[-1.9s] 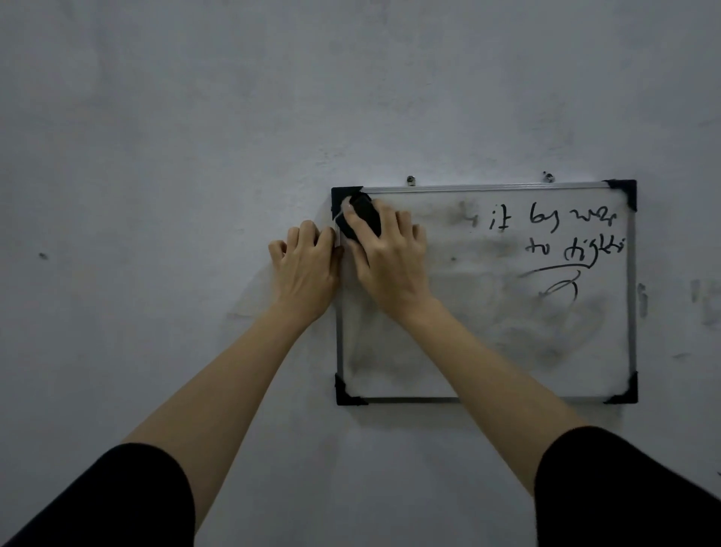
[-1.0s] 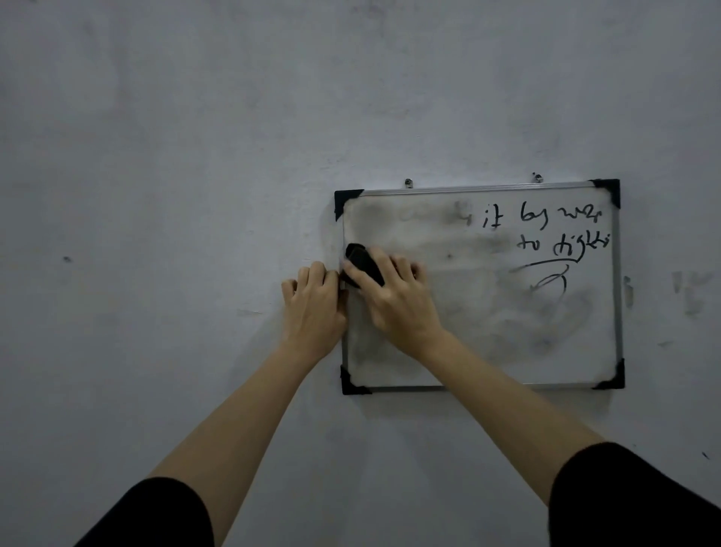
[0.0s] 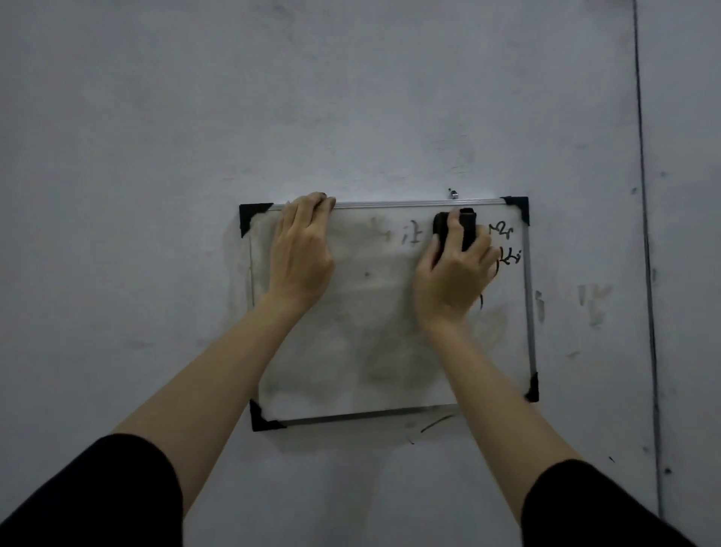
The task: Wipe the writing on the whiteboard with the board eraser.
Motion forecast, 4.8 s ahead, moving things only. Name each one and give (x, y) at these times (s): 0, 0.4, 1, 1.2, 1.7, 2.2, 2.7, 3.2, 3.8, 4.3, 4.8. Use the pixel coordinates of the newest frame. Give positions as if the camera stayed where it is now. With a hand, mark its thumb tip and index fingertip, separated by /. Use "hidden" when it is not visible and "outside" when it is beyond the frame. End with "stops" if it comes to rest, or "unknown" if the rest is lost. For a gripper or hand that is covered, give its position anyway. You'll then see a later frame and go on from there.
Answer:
black board eraser: (454, 235) (376, 231) (353, 231) (390, 228) (360, 220) (352, 229) (399, 244) (502, 233) (461, 235) (433, 236) (514, 233)
left hand: (314, 229)/(323, 201) (296, 228)/(310, 199) (325, 277)/(308, 203) (304, 246)/(306, 199) (268, 211)/(272, 208) (268, 207)/(268, 212) (315, 203)/(312, 202) (379, 200)/(379, 201) (401, 202)/(395, 204) (413, 201)/(402, 203) (417, 202)/(409, 204)
right hand: (439, 238)/(455, 218) (368, 241)/(375, 214) (347, 241)/(350, 214) (376, 230)/(389, 207) (346, 228)/(354, 200) (343, 239)/(347, 211) (383, 250)/(390, 224) (492, 233)/(504, 209) (450, 241)/(457, 215) (419, 233)/(430, 217) (497, 232)/(510, 212)

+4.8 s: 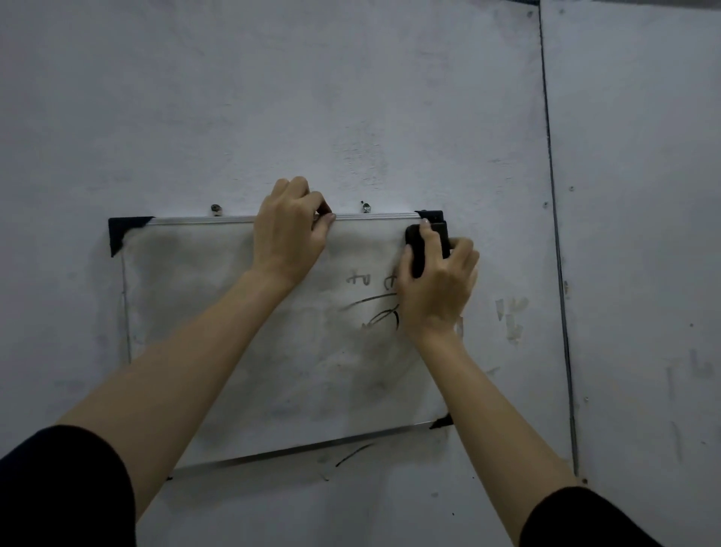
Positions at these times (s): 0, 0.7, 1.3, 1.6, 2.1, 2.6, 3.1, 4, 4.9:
black board eraser: (428, 248) (425, 248) (424, 245) (422, 320) (413, 270) (426, 267) (434, 304) (346, 283) (397, 291)
left hand: (326, 216)/(316, 218) (367, 215)/(351, 218) (365, 214)/(351, 217) (366, 216)/(350, 218) (362, 215)/(348, 215) (357, 216)/(344, 216) (357, 217)/(344, 217) (327, 217)/(313, 218) (324, 220)/(310, 221)
right hand: (411, 248)/(425, 226) (412, 249)/(421, 224) (409, 244)/(420, 223) (403, 317)/(415, 296) (395, 272)/(408, 250) (408, 267)/(419, 249) (416, 300)/(430, 283) (328, 281)/(345, 259) (378, 287)/(394, 268)

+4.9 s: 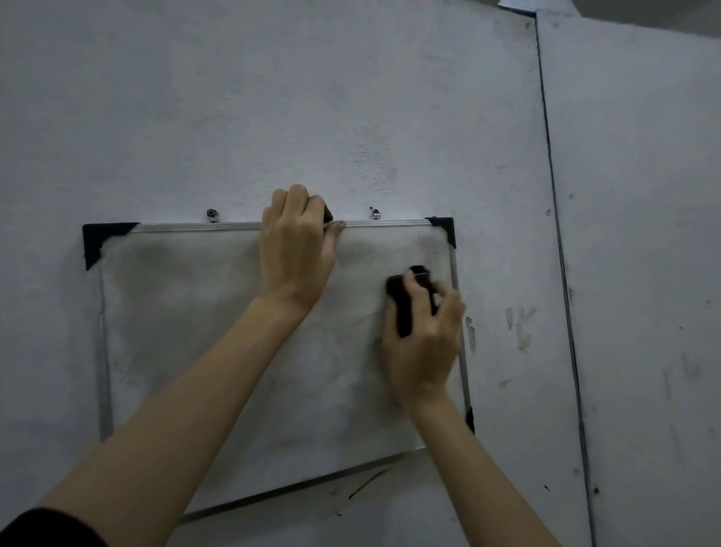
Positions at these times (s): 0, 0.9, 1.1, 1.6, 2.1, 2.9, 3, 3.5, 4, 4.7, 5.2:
black board eraser: (412, 300) (390, 329) (350, 345) (316, 359) (417, 334) (349, 401) (400, 379) (361, 412) (438, 376) (402, 409) (456, 396)
right hand: (392, 297)/(408, 275) (368, 319)/(389, 302) (329, 344)/(341, 317) (296, 353)/(307, 327) (395, 325)/(414, 309) (326, 401)/(335, 374) (378, 374)/(393, 350) (339, 406)/(351, 380) (415, 367)/(435, 351) (378, 400)/(400, 379) (435, 387)/(455, 373)

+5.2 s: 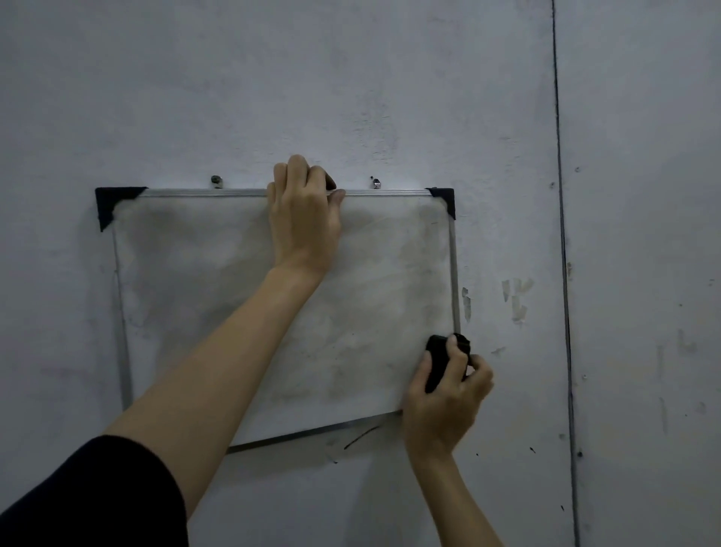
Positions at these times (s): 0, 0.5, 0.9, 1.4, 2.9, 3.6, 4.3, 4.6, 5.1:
black board eraser: (447, 362) (388, 304) (344, 252) (418, 218) (201, 325) (163, 371) (165, 384) (214, 349) (168, 426)
left hand: (336, 195)/(321, 193) (330, 194)/(317, 193) (306, 188)/(297, 192) (254, 188)/(247, 190) (125, 318)/(101, 281) (122, 402)/(109, 363) (126, 411)/(120, 376) (127, 420)/(115, 385) (147, 431)/(116, 398)
right hand: (428, 353)/(448, 341) (367, 304)/(382, 279) (325, 248)/(343, 227) (394, 213)/(414, 199) (197, 333)/(184, 306) (166, 379)/(139, 356) (166, 392)/(136, 374) (225, 354)/(189, 335) (163, 432)/(141, 411)

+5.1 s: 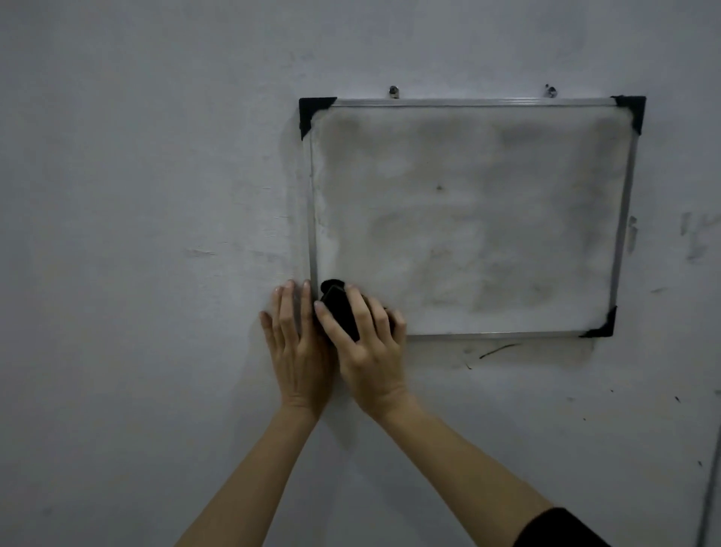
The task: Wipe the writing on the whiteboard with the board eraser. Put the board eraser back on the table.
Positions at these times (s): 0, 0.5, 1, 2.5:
black board eraser: (341, 311) (525, 306) (666, 355) outside
left hand: (320, 315)/(299, 286) (312, 316)/(299, 288) (498, 356)/(500, 327) outside
right hand: (337, 316)/(322, 296) (514, 312)/(522, 285) (641, 333)/(692, 318) outside

